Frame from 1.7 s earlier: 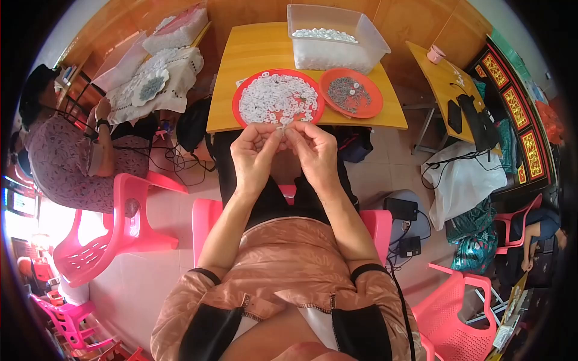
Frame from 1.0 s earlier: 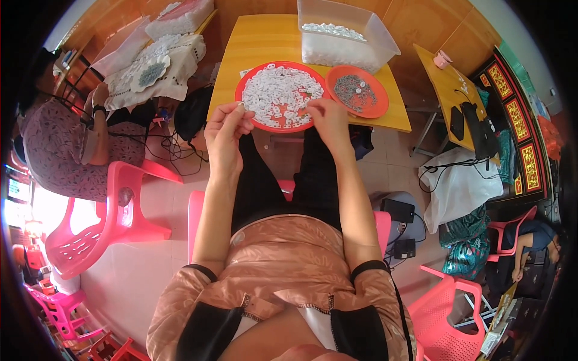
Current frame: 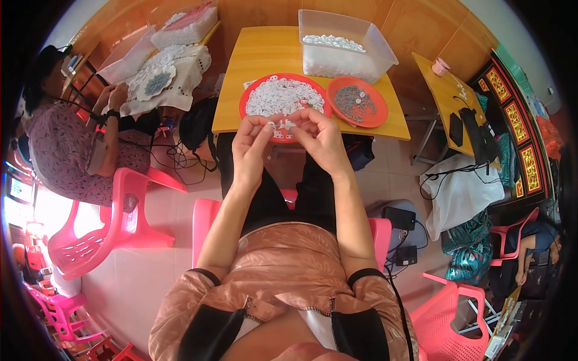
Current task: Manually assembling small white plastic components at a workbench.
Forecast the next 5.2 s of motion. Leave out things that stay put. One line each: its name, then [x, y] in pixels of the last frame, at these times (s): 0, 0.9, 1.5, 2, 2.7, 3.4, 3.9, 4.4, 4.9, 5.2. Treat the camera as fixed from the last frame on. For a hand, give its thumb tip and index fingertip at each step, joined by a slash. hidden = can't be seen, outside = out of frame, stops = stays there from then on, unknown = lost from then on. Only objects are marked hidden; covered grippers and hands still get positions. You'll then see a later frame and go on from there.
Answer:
small white plastic base piece: [271, 125] [277, 127] [279, 128] [282, 130] [287, 134] [279, 142] [279, 136] [283, 137] [282, 142] [283, 142]
small white plastic cap with holes: [289, 125] [293, 119] [289, 122] [286, 126] [291, 130] [281, 139] [281, 135] [284, 135] [282, 140] [283, 140]
left hand: [269, 126]/[271, 123] [274, 127]/[275, 125] [277, 130]/[277, 128] [284, 134]/[280, 130] [286, 138]/[282, 135] [285, 145]/[296, 129] [283, 139]/[294, 125] [279, 136]/[292, 126] [274, 137]/[297, 129] [272, 136]/[295, 130]
right hand: [295, 129]/[295, 120] [303, 122]/[299, 112] [297, 126]/[294, 117] [295, 130]/[294, 122] [302, 131]/[312, 125] [295, 138]/[318, 141] [295, 131]/[284, 137] [287, 146]/[291, 139] [282, 149]/[287, 133] [280, 149]/[287, 134]

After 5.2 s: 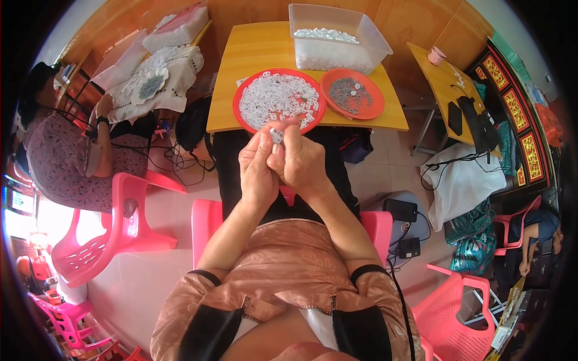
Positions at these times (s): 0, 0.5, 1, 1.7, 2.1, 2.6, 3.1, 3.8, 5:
left hand: [265, 132]/[288, 124] [264, 126]/[285, 118] [277, 131]/[290, 118] [270, 213]/[287, 205] [249, 343]/[247, 336] [286, 337]/[282, 326] [339, 332]/[334, 325] [339, 348]/[344, 341] [331, 345]/[352, 337]
right hand: [274, 144]/[280, 129] [276, 136]/[279, 130] [290, 129]/[281, 138] [322, 52]/[311, 61] [304, 132]/[300, 140] [329, 126]/[323, 133] [334, 123]/[328, 128] stops

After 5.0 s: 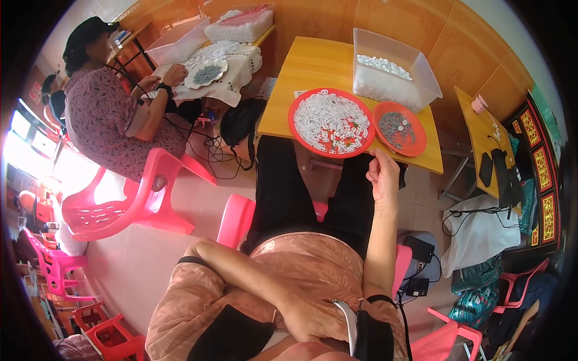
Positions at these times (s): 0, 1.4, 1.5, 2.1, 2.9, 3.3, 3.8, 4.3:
left hand: [336, 357]/[356, 353] [279, 353]/[313, 347] [278, 349]/[312, 342] [341, 131]/[344, 130] [346, 135]/[341, 131] [343, 133]/[338, 131] [339, 128]/[339, 126] [347, 127]/[342, 123]
right hand: [382, 149]/[373, 154] [363, 138]/[364, 135] [363, 137]/[363, 136] [373, 147]/[375, 148] stops

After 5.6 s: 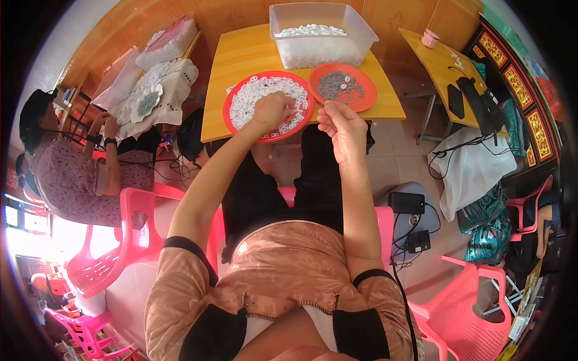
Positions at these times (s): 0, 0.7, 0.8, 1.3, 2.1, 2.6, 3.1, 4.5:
tiny metal spring: hidden hidden [301, 110] [277, 133] [277, 138] [276, 134] stops
left hand: [293, 113]/[290, 110] [293, 117]/[293, 116] [289, 130]/[291, 128] [266, 138]/[266, 128] [271, 140]/[272, 131] [265, 139]/[269, 133] [265, 138]/[267, 130] [270, 140]/[269, 132]
right hand: [332, 105]/[328, 103] [316, 114]/[313, 106] [308, 117]/[304, 110] [285, 135]/[280, 130] [286, 135]/[281, 130] [286, 133]/[283, 126] [284, 135]/[279, 130] [283, 136]/[283, 118]

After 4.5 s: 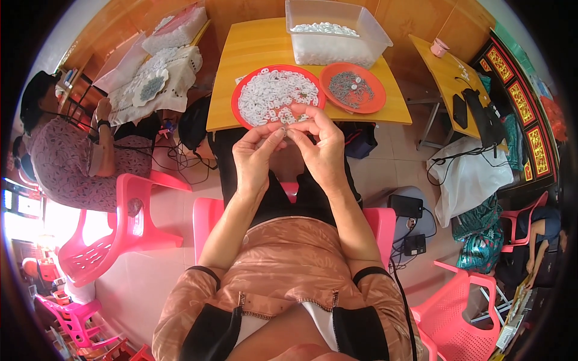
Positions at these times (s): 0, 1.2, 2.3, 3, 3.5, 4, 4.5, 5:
small white plastic base piece: [284, 129] [242, 113] [230, 112] [229, 112] [236, 113] [240, 113] [252, 114] [270, 123]
left hand: [282, 132]/[281, 124] [240, 118]/[242, 109] [224, 114]/[227, 105] [223, 114]/[227, 107] [229, 115]/[232, 107] [237, 116]/[240, 109] [249, 118]/[251, 111] [266, 124]/[268, 118]
right hand: [296, 129]/[299, 110] [286, 269]/[206, 328] [352, 320]/outside [279, 112]/[275, 112] [286, 114]/[282, 113] [284, 113]/[283, 114] [282, 123]/[274, 115] [293, 124]/[291, 113]

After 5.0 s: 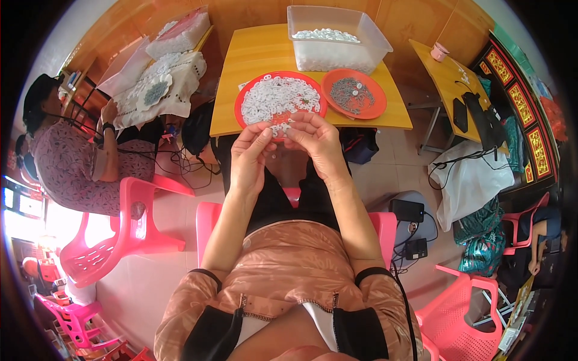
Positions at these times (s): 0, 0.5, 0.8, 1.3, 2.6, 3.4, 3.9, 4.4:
small white plastic base piece: [273, 129] [271, 129] [275, 130] [278, 130] [280, 143] [279, 141] [272, 141] [276, 147]
small white plastic cap with holes: [286, 126] [286, 127] [286, 127] [286, 127] [283, 139] [280, 139] [273, 140] [276, 145]
left hand: [269, 131]/[270, 124] [266, 129]/[268, 124] [270, 131]/[270, 126] [274, 133]/[273, 127] [283, 144]/[288, 128] [277, 142]/[291, 131] [263, 142]/[281, 129] [265, 144]/[287, 135]
right hand: [294, 130]/[293, 119] [295, 130]/[291, 120] [296, 129]/[294, 121] [295, 129]/[292, 121] [294, 137]/[301, 131] [289, 135]/[287, 150] [274, 151]/[285, 144] [276, 154]/[289, 149]

